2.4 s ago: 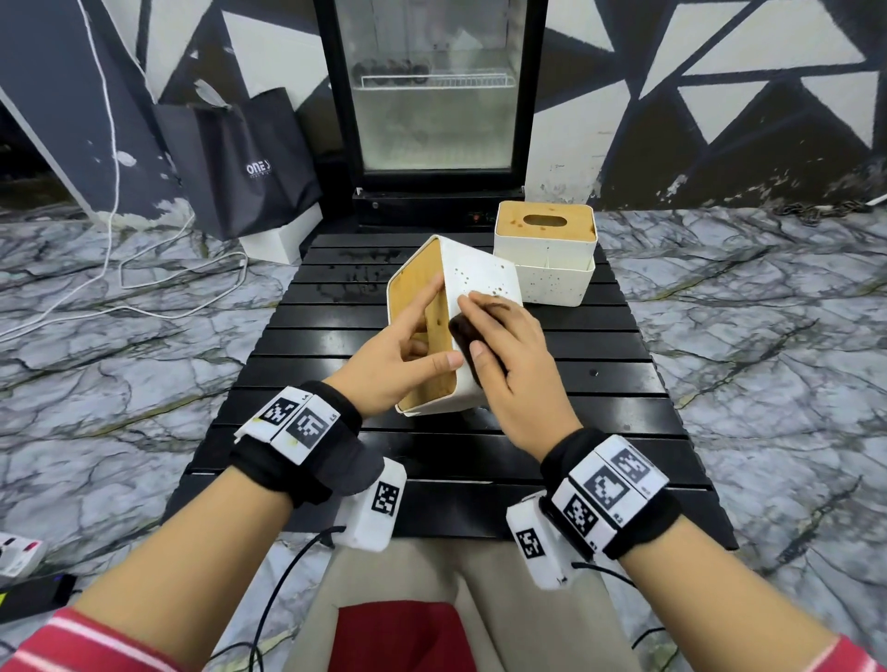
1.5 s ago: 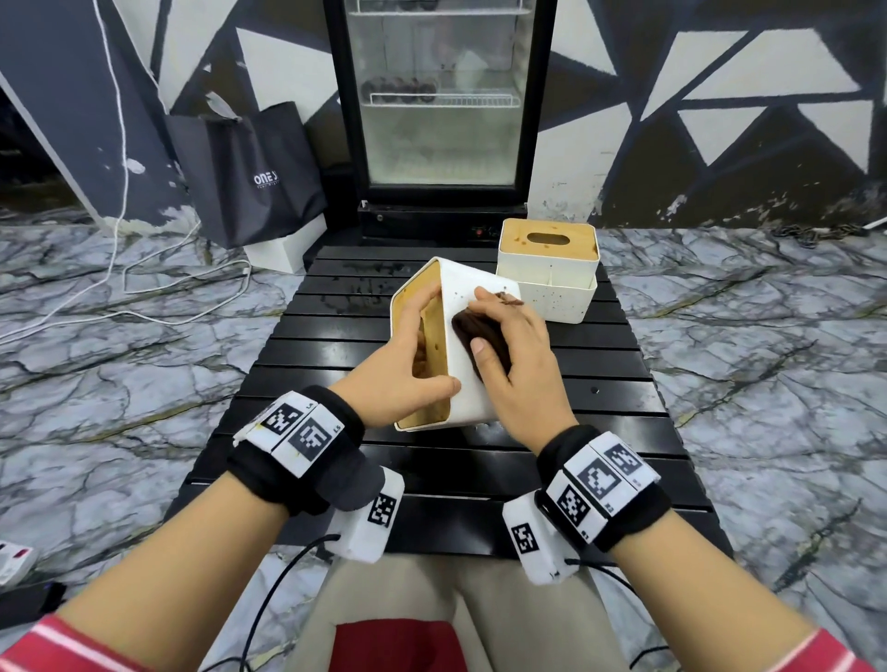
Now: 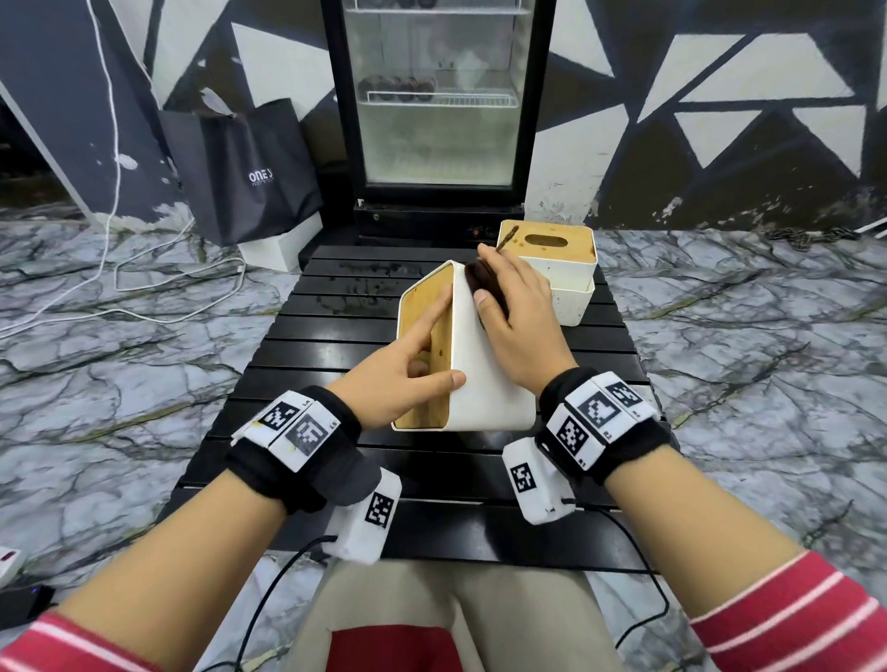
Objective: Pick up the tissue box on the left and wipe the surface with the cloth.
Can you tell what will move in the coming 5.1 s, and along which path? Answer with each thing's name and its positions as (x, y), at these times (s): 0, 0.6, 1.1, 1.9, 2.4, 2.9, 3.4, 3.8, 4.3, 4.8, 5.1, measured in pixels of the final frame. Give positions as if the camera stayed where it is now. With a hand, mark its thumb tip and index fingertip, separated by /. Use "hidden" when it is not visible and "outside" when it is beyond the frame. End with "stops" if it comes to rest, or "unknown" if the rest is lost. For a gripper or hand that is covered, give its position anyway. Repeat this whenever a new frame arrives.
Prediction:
white tissue box with wooden lid: (462, 349) (453, 344) (456, 346) (454, 345) (450, 344) (453, 345) (454, 344) (453, 342) (452, 343) (458, 365) (453, 377)
dark brown cloth: (482, 281) (496, 334) (486, 353) (468, 336) (455, 309) (454, 292) (493, 315) (477, 351) (463, 325) (483, 287) (489, 303)
left hand: (468, 378)/(455, 285) (456, 366)/(431, 278) (463, 369)/(440, 282) (469, 377)/(446, 280) (469, 376)/(444, 284) (466, 375)/(446, 286) (454, 371)/(440, 285) (460, 373)/(442, 284) (469, 373)/(444, 281) (440, 403)/(445, 299) (453, 352)/(427, 266)
right hand: (484, 290)/(483, 244) (507, 343)/(504, 300) (496, 368)/(491, 317) (481, 349)/(473, 299) (467, 323)/(461, 277) (471, 296)/(462, 253) (504, 326)/(499, 284) (486, 365)/(483, 314) (477, 331)/(470, 284) (495, 283)/(472, 253) (503, 299)/(479, 269)

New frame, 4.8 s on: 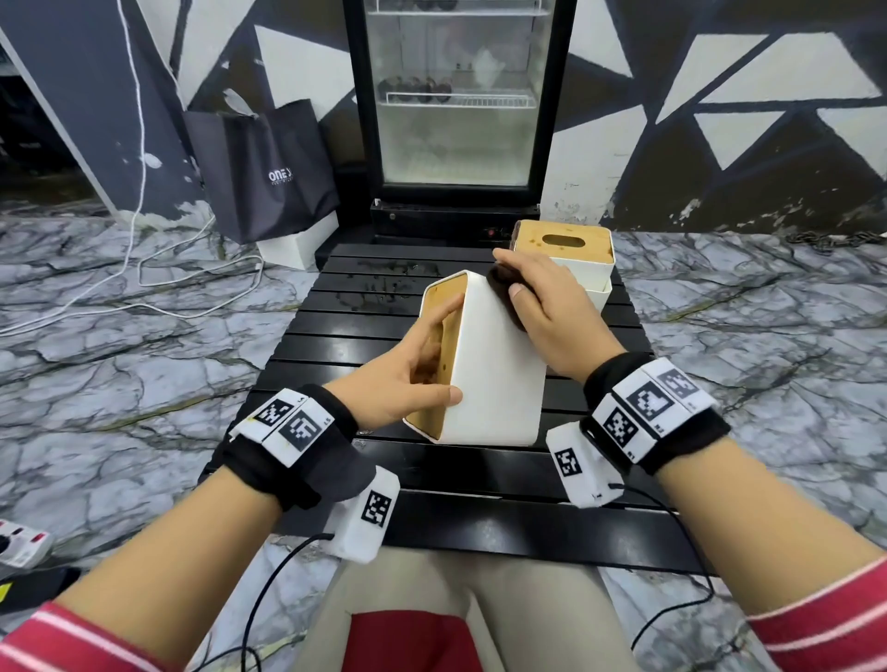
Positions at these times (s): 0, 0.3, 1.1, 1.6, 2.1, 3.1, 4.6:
white tissue box with wooden lid: (480, 360) (475, 371) (474, 373) (466, 353) stops
dark brown cloth: (504, 284) (510, 300) (520, 344) (515, 339) (506, 338) (485, 323) (480, 309)
left hand: (462, 397)/(467, 296) (476, 347)/(451, 262) (477, 360)/(447, 294) (485, 378)/(451, 287) (490, 380)/(456, 289) (486, 390)/(462, 295) (492, 393)/(470, 297)
right hand: (516, 281)/(494, 251) (525, 296)/(501, 266) (536, 341)/(514, 313) (526, 339)/(516, 310) (514, 341)/(504, 309) (500, 331)/(487, 296) (495, 317)/(480, 282)

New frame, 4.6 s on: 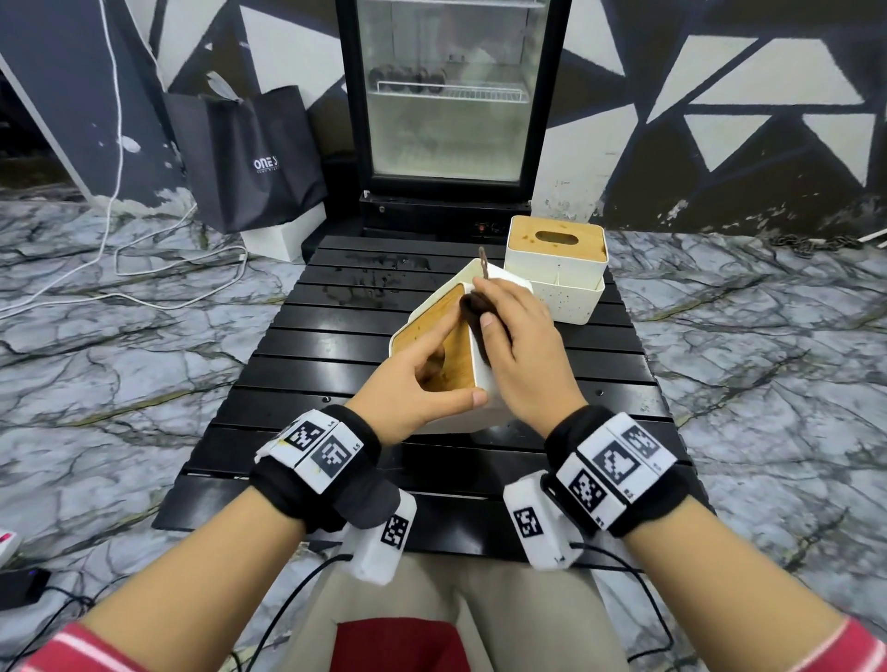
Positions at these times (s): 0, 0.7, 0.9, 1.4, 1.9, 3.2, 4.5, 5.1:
white tissue box with wooden lid: (462, 348) (463, 345) (467, 346) (468, 344) (479, 349) (471, 346) (477, 356) (459, 354)
dark brown cloth: (474, 306) (493, 351) (498, 324) (486, 319) (482, 342) (492, 341) (490, 290) (519, 287)
left hand: (486, 393)/(464, 293) (478, 384)/(453, 288) (483, 385)/(463, 286) (459, 375)/(457, 286) (459, 356)/(468, 291) (466, 356)/(455, 289) (468, 369)/(468, 295) (406, 375)/(424, 305)
right hand: (490, 314)/(474, 278) (509, 353)/(494, 317) (507, 328)/(495, 293) (498, 323)/(487, 290) (499, 343)/(484, 305) (503, 349)/(493, 311) (502, 295)/(487, 261) (530, 287)/(506, 259)

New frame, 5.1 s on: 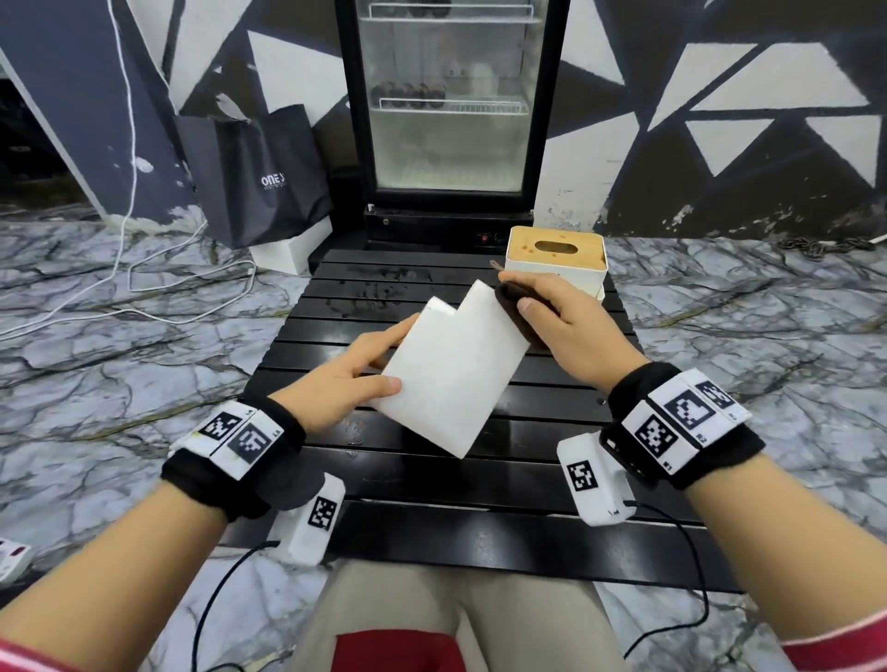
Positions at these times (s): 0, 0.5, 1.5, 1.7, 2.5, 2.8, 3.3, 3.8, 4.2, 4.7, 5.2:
white tissue box with wooden lid: (455, 366) (455, 373) (455, 361) (451, 357) (448, 362) (447, 373) (447, 390) (478, 399) (488, 400) stops
dark brown cloth: (513, 298) (508, 316) (454, 365) (451, 359) (488, 297) (490, 301) (478, 327) (555, 325) (530, 326) (532, 331) (522, 330)
left hand: (402, 387)/(420, 318) (451, 447)/(437, 318) (447, 414)/(431, 306) (448, 409)/(429, 303) (443, 415)/(430, 303) (429, 417)/(402, 302) (461, 394)/(422, 304) (430, 431)/(424, 345) (458, 401)/(448, 330) (462, 405)/(454, 345) (464, 409)/(455, 343)
right hand: (524, 298)/(500, 271) (518, 316)/(499, 281) (464, 381)/(450, 340) (463, 369)/(448, 331) (492, 296)/(475, 267) (494, 290)/(469, 269) (486, 318)/(462, 298) (564, 311)/(541, 295) (529, 325)/(519, 297) (534, 332)/(521, 302) (525, 333)/(512, 304)

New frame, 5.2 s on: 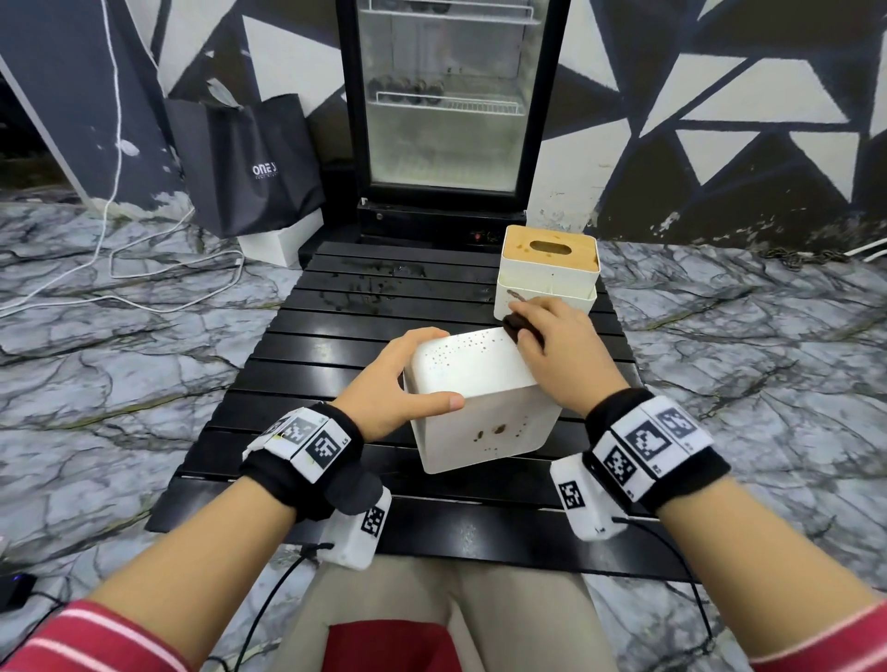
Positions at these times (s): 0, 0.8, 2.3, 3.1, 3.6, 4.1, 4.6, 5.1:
white tissue box with wooden lid: (484, 398) (480, 398) (476, 414) (483, 412) (483, 414) (481, 415) (482, 406) (468, 405)
dark brown cloth: (518, 327) (519, 340) (493, 365) (488, 397) (496, 398) (488, 387) (525, 318) (453, 370)
left hand: (462, 402)/(453, 338) (464, 402)/(454, 337) (469, 407)/(466, 355) (468, 414)/(461, 357) (463, 414)/(458, 357) (461, 413)/(459, 357) (453, 414)/(452, 356) (434, 358)/(421, 337)
right hand: (522, 329)/(509, 301) (525, 337)/(510, 309) (485, 369)/(470, 333) (492, 400)/(464, 364) (500, 395)/(475, 361) (492, 386)/(455, 361) (531, 313)/(507, 294) (447, 363)/(425, 342)

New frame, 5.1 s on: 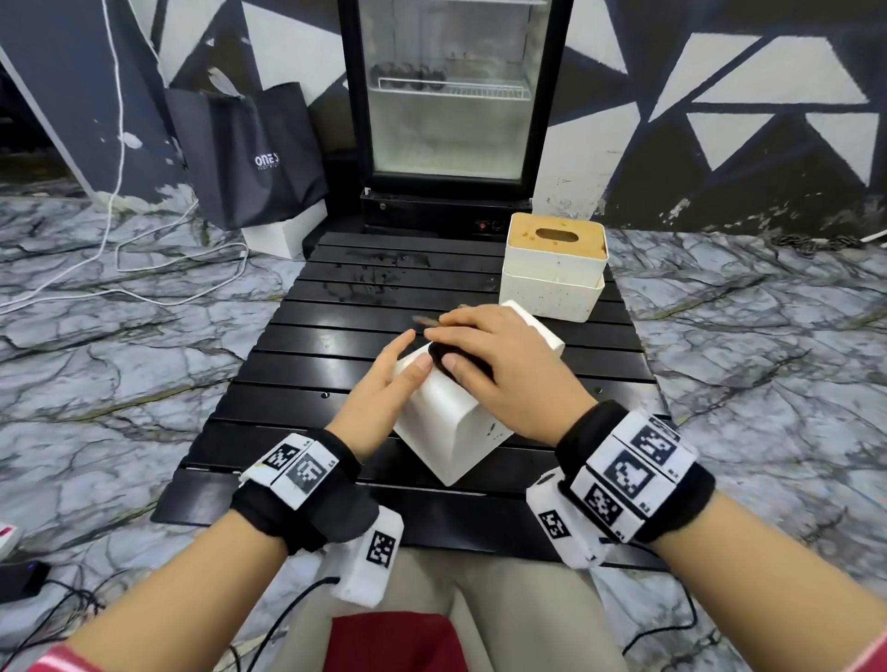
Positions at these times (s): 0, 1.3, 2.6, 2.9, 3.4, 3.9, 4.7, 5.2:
white tissue box with wooden lid: (473, 396) (472, 393) (465, 394) (472, 390) (444, 386) (420, 376) (436, 376) (439, 377)
dark brown cloth: (456, 360) (518, 317) (498, 319) (522, 301) (538, 339) (513, 364) (514, 353) (490, 343)
left hand: (437, 349)/(424, 327) (429, 364)/(434, 351) (422, 361)/(433, 350) (430, 359)/(428, 348) (430, 352)/(387, 294) (383, 327)/(335, 282) (470, 356)/(412, 276) (477, 366)/(423, 281)
right hand: (450, 354)/(428, 332) (515, 303)/(490, 293) (493, 314)/(477, 296) (519, 290)/(500, 281) (528, 296)/(511, 290) (499, 339)/(477, 326) (500, 345)/(488, 328) (471, 343)/(469, 329)

